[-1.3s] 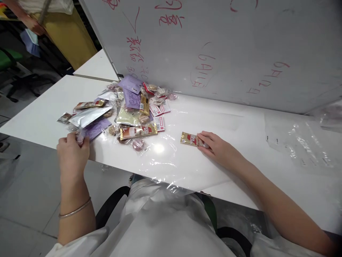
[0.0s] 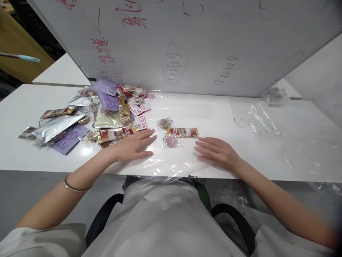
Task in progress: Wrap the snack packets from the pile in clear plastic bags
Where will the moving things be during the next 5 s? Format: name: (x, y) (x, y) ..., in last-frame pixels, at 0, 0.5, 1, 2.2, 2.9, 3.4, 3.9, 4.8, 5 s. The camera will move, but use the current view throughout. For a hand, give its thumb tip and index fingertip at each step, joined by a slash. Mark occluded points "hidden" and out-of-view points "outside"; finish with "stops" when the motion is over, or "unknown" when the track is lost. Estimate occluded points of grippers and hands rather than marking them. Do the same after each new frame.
gold and red coffee stick: (182, 132) (182, 132) (190, 135) (192, 136) (190, 133) (186, 131) (186, 131) (188, 129) (188, 123)
pink candy in clear wrapper: (171, 142) (171, 142) (184, 136) (187, 131) (184, 129) (185, 132) (186, 135) (187, 126) hidden
brown candy in clear wrapper: (165, 123) (165, 123) (173, 127) hidden hidden hidden (173, 130) hidden hidden
clear plastic bag: (179, 139) (185, 131) (188, 131) (189, 133) (188, 132) (186, 133) (185, 132) (187, 129) (186, 125)
left hand: (153, 154)/(158, 137) (156, 142)/(155, 141) (167, 121)/(162, 129) (170, 137)/(171, 138) (160, 131)/(169, 127) (163, 133)/(163, 135) (164, 140)/(170, 131) (165, 138)/(170, 124) (158, 125)/(166, 122)
right hand: (201, 156)/(194, 152) (207, 126)/(205, 138) (209, 126)/(211, 132) (197, 136)/(190, 135) (203, 126)/(204, 118) (210, 137)/(206, 135) (208, 136)/(203, 127) (204, 141)/(197, 129) (210, 133)/(201, 128)

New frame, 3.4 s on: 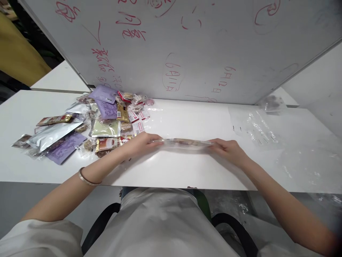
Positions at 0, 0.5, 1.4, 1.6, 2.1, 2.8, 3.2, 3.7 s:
gold and red coffee stick: (185, 143) (185, 143) (186, 141) (186, 134) (186, 130) (187, 122) (194, 119) (190, 120)
clear plastic bag: (185, 143) (184, 143) (185, 139) (185, 135) (186, 130) (187, 121) (194, 119) (190, 120)
left hand: (162, 143)/(162, 143) (163, 150)/(168, 140) (164, 147)/(169, 132) (157, 133)/(165, 130) (164, 124)/(169, 116) (159, 126)/(163, 112) (173, 120)/(174, 108) (178, 122)/(177, 119)
right hand: (209, 146)/(205, 143) (207, 145)/(202, 136) (203, 150)/(196, 137) (209, 142)/(200, 136) (202, 130)/(205, 130) (209, 128)/(202, 113) (207, 127)/(216, 101) (205, 115)/(205, 105)

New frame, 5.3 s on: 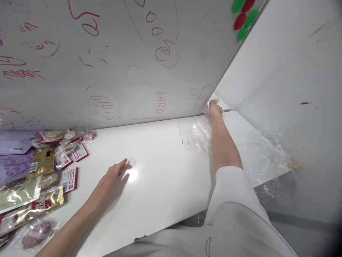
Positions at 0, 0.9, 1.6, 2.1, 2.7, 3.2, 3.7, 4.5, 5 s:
clear plastic bag with black marks: (196, 136) (191, 149) (91, 205) (112, 189) (110, 188) (110, 188) (110, 188) (116, 176) (115, 182)
pink candy in clear wrapper: (37, 234) (37, 234) (37, 234) (50, 230) (121, 187) (131, 184) (128, 186) (134, 177) (131, 182)
brown candy in clear wrapper: (49, 181) (49, 181) (49, 181) (49, 181) (51, 184) hidden hidden (125, 180) hidden
left hand: (117, 164)/(127, 159) (114, 199)/(124, 193) (94, 204)/(94, 183) (30, 248)/(60, 221) (54, 187)/(39, 185) (57, 190)/(58, 182) (122, 204)/(131, 185) (119, 175)/(123, 178) (121, 193)/(127, 183)

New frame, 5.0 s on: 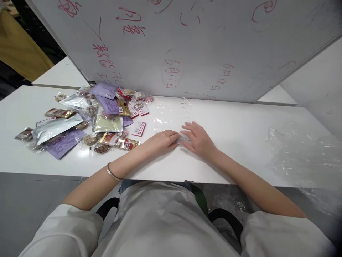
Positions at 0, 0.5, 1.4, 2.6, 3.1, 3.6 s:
clear plastic bag with black marks: (177, 132) (177, 132) (178, 140) (239, 104) (263, 101) (270, 92)
large crumpled clear plastic sheet: (304, 156) (304, 156) (304, 156) (304, 156) (304, 156) (339, 150)
left hand: (176, 144)/(180, 139) (176, 141)/(177, 134) (170, 139)/(170, 134) (170, 136)/(173, 124) (169, 134)/(175, 123) (174, 138)/(180, 128)
right hand: (181, 140)/(180, 133) (182, 136)/(180, 132) (182, 144)/(181, 136) (251, 126)/(246, 112) (255, 107)/(266, 98) (255, 118)/(259, 125)

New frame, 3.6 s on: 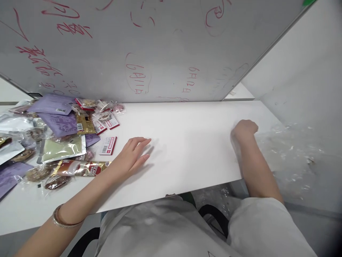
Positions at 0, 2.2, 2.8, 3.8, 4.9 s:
clear plastic bag with small label: hidden (149, 169) (138, 175) (155, 155) (160, 149)
large crumpled clear plastic sheet: (286, 153) (238, 154) hidden (244, 143) (244, 143)
left hand: (147, 155)/(153, 141) (140, 161)/(144, 164) (120, 146)/(115, 146) (104, 121)/(110, 123) (82, 172)/(95, 159)
right hand: (223, 118)/(228, 123) (173, 111)/(175, 106) unknown

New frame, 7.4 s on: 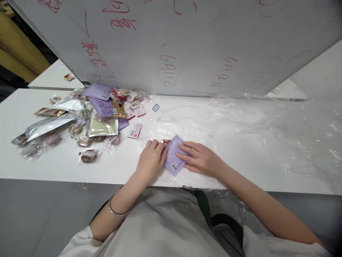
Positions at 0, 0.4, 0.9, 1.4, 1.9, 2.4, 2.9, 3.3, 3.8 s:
gold and red coffee stick: (174, 144) (176, 149) (176, 149) (171, 165) (174, 165) (176, 147) (176, 146) (176, 145) (172, 148)
purple sachet: (175, 155) (185, 146) (181, 151) (177, 155) (177, 150) (180, 144) (183, 158) (182, 149) (183, 146)
clear plastic bag with small label: (182, 143) (182, 143) (182, 143) (178, 143) (177, 142) (176, 141) (177, 144) (175, 145) (174, 145)
left hand: (168, 149)/(167, 147) (158, 178)/(165, 156) (152, 167)/(157, 165) (150, 152)/(148, 152) (155, 174)/(166, 159) (148, 143)/(146, 153) (151, 157)/(155, 147) (142, 146)/(144, 148) (143, 137)/(143, 130)
right hand: (183, 163)/(176, 155) (193, 158)/(186, 155) (224, 206)/(206, 165) (206, 150)/(211, 163) (195, 174)/(184, 156) (204, 145)/(199, 147) (202, 154)/(200, 139) (207, 152)/(198, 148) (204, 137)/(206, 138)

